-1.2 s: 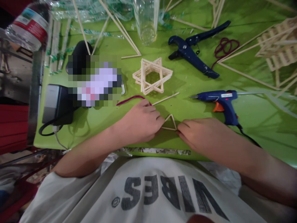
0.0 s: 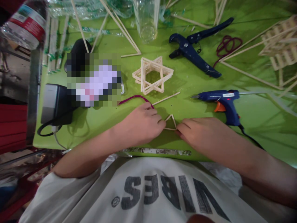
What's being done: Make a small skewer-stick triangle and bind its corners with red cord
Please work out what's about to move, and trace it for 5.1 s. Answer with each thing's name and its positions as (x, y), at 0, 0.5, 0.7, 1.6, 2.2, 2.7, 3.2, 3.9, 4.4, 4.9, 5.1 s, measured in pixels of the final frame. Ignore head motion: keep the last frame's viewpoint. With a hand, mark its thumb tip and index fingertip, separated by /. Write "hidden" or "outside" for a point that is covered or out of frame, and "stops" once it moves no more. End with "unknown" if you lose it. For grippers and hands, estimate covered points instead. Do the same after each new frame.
small skewer-stick triangle: (170, 125) (170, 121) (170, 121) (170, 123) (172, 122) (171, 123) (170, 122) (170, 125) (171, 123) (174, 120) (175, 120)
left hand: (157, 123)/(154, 128) (155, 120)/(154, 126) (155, 120)/(153, 126) (163, 124)/(155, 126) (160, 120)/(154, 125) (161, 120)/(157, 122) (162, 120)/(157, 123) (159, 126)/(160, 125) (160, 127)/(159, 119) (166, 130)/(168, 113) (172, 128)/(167, 133)
right hand: (184, 131)/(186, 137) (186, 128)/(187, 135) (186, 127)/(187, 134) (181, 113)/(168, 108) (183, 110)/(178, 114) (179, 114)/(182, 118) (178, 121)/(181, 125) (179, 124)/(183, 129) (178, 120)/(183, 126) (182, 116)/(187, 124) (183, 116)/(188, 124)

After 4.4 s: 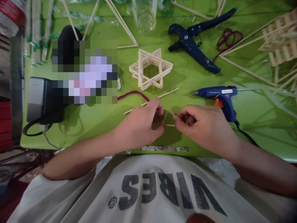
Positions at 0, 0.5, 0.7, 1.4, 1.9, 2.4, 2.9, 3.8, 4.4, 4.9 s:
small skewer-stick triangle: (170, 120) (173, 117) (174, 117) (175, 125) (173, 120) (180, 109) (183, 103) (183, 97) (180, 103) (195, 93)
left hand: (159, 124)/(158, 116) (165, 127)/(167, 110) (171, 126)/(166, 131) (173, 137)/(164, 141) (175, 139)/(165, 136) (176, 152)/(171, 129) (173, 132)/(166, 117) (175, 122)/(171, 103) (176, 121)/(162, 117) (173, 124)/(162, 122)
right hand: (176, 117)/(182, 123) (181, 113)/(186, 121) (183, 112)/(187, 121) (175, 123)/(172, 130) (186, 120)/(181, 130) (184, 114)/(197, 130) (187, 111)/(192, 126) (187, 108)/(187, 120) (183, 114)/(184, 126) (196, 106)/(194, 119)

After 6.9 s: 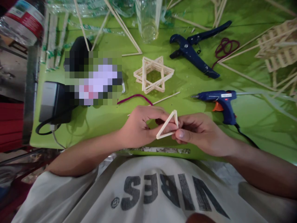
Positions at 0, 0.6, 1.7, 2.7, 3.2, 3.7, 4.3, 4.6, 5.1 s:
small skewer-stick triangle: (169, 126) (172, 126) (242, 89) (178, 110) (170, 109) (175, 117) (171, 112) (166, 104) (166, 105)
left hand: (182, 142)/(180, 131) (175, 109)/(162, 113) (144, 84)/(137, 103) (171, 140)/(180, 107) (172, 115)/(171, 105) (178, 132)/(181, 113) (174, 126)/(177, 111) (172, 111)/(173, 103) (172, 113)/(174, 107)
right hand: (169, 136)/(178, 141) (175, 135)/(179, 143) (231, 109)/(218, 126) (179, 127)/(186, 129) (192, 109)/(182, 117) (176, 125)/(170, 121) (178, 128)/(181, 129) (203, 109)/(205, 115) (241, 76)/(235, 101)

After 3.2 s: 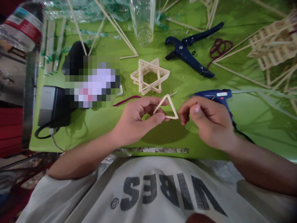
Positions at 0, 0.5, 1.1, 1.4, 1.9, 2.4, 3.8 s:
small skewer-stick triangle: (166, 110) (171, 117) (167, 113) (162, 105) (162, 106) (169, 118) (142, 94)
left hand: (168, 115)/(167, 105) (174, 132)/(177, 113) (170, 126)/(173, 111) (167, 112)/(169, 104) (167, 113)/(170, 107) (172, 130)/(180, 116) (147, 105)/(152, 90)
right hand: (187, 108)/(178, 117) (172, 125)/(166, 121) (174, 128)/(177, 129) (197, 108)/(199, 114) (231, 76)/(228, 100) (176, 117)/(170, 116) (170, 130)/(159, 121)

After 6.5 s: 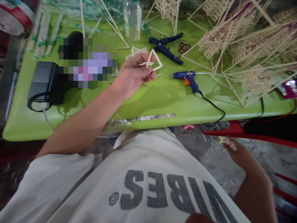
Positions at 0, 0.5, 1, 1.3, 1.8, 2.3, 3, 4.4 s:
small skewer-stick triangle: (154, 63) (154, 66) (155, 68) (160, 71) (163, 75) (158, 71) (159, 69) (159, 74)
left hand: (153, 66)/(152, 64) (155, 71)/(153, 62) (155, 74)/(154, 61) (161, 76)/(159, 66) (163, 79)/(162, 70) (160, 75)/(157, 66) (154, 71)/(155, 67) (134, 43)/(135, 63)

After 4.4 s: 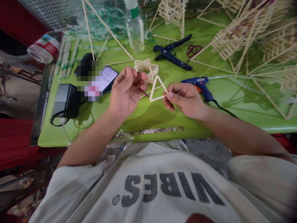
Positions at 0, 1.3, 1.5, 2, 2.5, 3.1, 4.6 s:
small skewer-stick triangle: (158, 90) (155, 97) (154, 98) (154, 100) (156, 94) (157, 97) (157, 97)
left hand: (129, 64)/(135, 78) (161, 100)/(156, 92) (161, 105)/(156, 94) (154, 88)/(152, 91) (142, 78)/(143, 81) (157, 91)/(160, 88) (153, 84)/(150, 91)
right hand: (168, 93)/(170, 103) (160, 108)/(164, 108) (160, 109)/(164, 110) (162, 110)/(164, 110) (161, 101)/(167, 107) (163, 105)/(168, 108) (165, 102)/(168, 106)

